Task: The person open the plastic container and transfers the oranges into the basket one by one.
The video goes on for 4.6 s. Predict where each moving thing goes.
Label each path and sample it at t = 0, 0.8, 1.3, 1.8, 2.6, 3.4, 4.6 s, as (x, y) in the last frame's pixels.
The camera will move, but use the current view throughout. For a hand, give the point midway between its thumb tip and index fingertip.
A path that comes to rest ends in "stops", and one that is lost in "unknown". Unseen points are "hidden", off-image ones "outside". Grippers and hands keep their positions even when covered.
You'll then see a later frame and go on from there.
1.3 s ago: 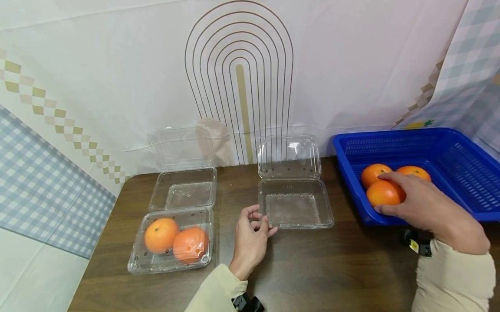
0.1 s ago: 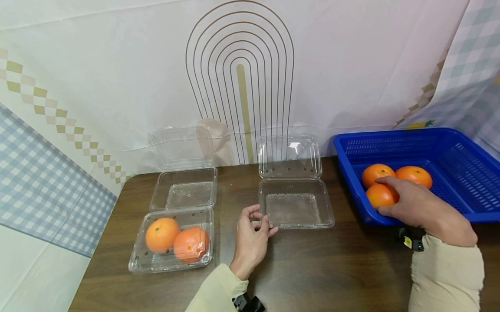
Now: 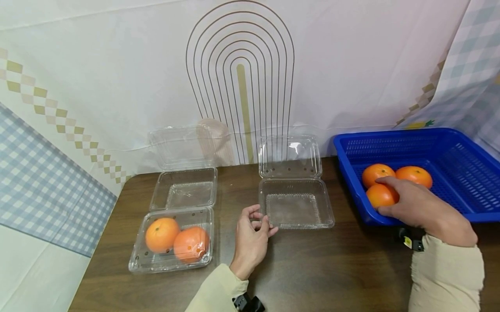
empty clear plastic clamshell container: (295, 191) (295, 191) (295, 191) (293, 192) (289, 192) (281, 185) (253, 179)
left hand: (267, 212) (267, 212) (266, 212) (265, 212) (262, 211) (257, 210) (150, 230)
right hand: (382, 194) (378, 187) (351, 183) (313, 193) (321, 203) (315, 187) (284, 185)

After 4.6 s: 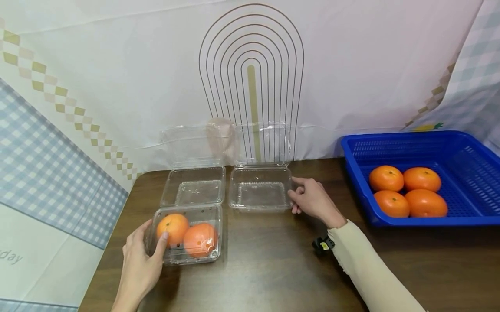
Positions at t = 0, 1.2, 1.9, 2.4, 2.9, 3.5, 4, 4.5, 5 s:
clear plastic clamshell container: (186, 234) (198, 254) (228, 253) (252, 248) (274, 243) (301, 234) (299, 222) (289, 222) (295, 220)
empty clear plastic clamshell container: (261, 178) (240, 178) (231, 178) stops
empty clear plastic clamshell container: (194, 173) (177, 180) (167, 188) stops
orange: (201, 240) (213, 261) (243, 260) (268, 254) (289, 248) (320, 241) (315, 228) (306, 227) (312, 226)
orange: (173, 230) (183, 249) (211, 247) (234, 242) (256, 237) (286, 228) (282, 216) (274, 217) (279, 213)
left hand: (161, 226) (171, 249) (202, 247) (227, 243) (246, 238) (280, 234) (276, 226) (267, 227) (271, 223)
right hand: (291, 184) (270, 182) (260, 183) (268, 183) (294, 221) (321, 234) (316, 222) (308, 220) (313, 217)

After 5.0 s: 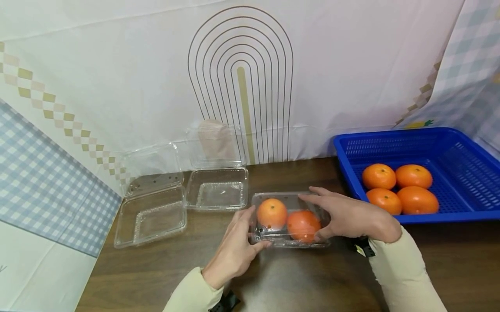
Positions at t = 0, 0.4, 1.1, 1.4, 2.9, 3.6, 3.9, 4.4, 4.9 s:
clear plastic clamshell container: (288, 220) (292, 214) (293, 206) (293, 206) (298, 204) stops
orange: (304, 226) (308, 220) (308, 212) (310, 212) (310, 212) (310, 212) (310, 212) (310, 213) (309, 207)
orange: (272, 214) (276, 210) (278, 201) stops
left hand: (264, 224) (270, 218) (272, 212) (271, 211) (269, 223) stops
right hand: (306, 217) (311, 210) (309, 207) (309, 206) (314, 167) (309, 167) (307, 192) (305, 207) (305, 201)

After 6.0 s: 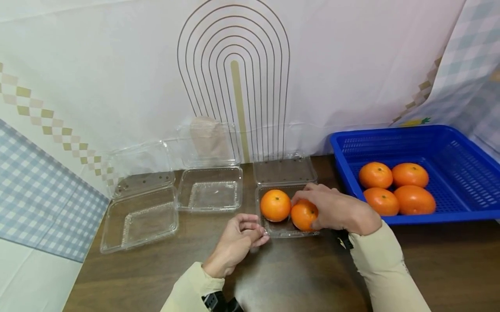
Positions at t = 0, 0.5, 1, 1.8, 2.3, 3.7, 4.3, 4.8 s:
orange: (307, 214) (305, 211) (304, 210) (304, 205) (306, 203) (312, 199) (317, 196) (320, 196)
right hand: (302, 217) (299, 213) (300, 213) (300, 208) (299, 207) (304, 202) (309, 200) (312, 199)

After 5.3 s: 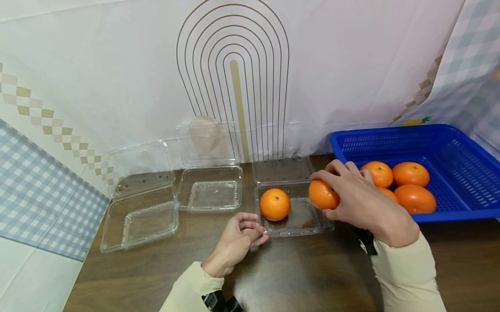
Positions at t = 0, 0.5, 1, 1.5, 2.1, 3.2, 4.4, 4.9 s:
orange: (324, 193) (328, 192) (332, 191) (336, 190) (341, 189) (351, 187) (362, 185) (366, 184)
right hand: (316, 197) (319, 195) (322, 194) (327, 193) (330, 190) (340, 187) (351, 184) (356, 183)

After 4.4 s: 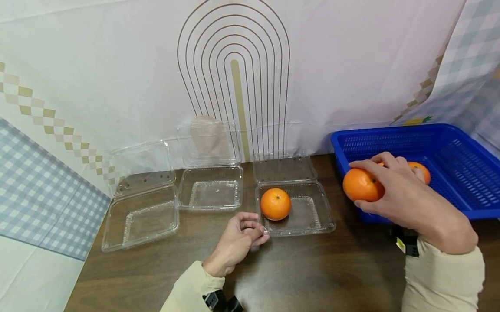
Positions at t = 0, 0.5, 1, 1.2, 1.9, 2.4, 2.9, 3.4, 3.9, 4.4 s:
orange: (362, 185) (367, 184) (373, 184) (376, 184) (381, 185) (382, 187) (383, 189) (383, 192) stops
right hand: (352, 184) (356, 183) (362, 182) (364, 182) (370, 181) (373, 182) (375, 184) (377, 187) stops

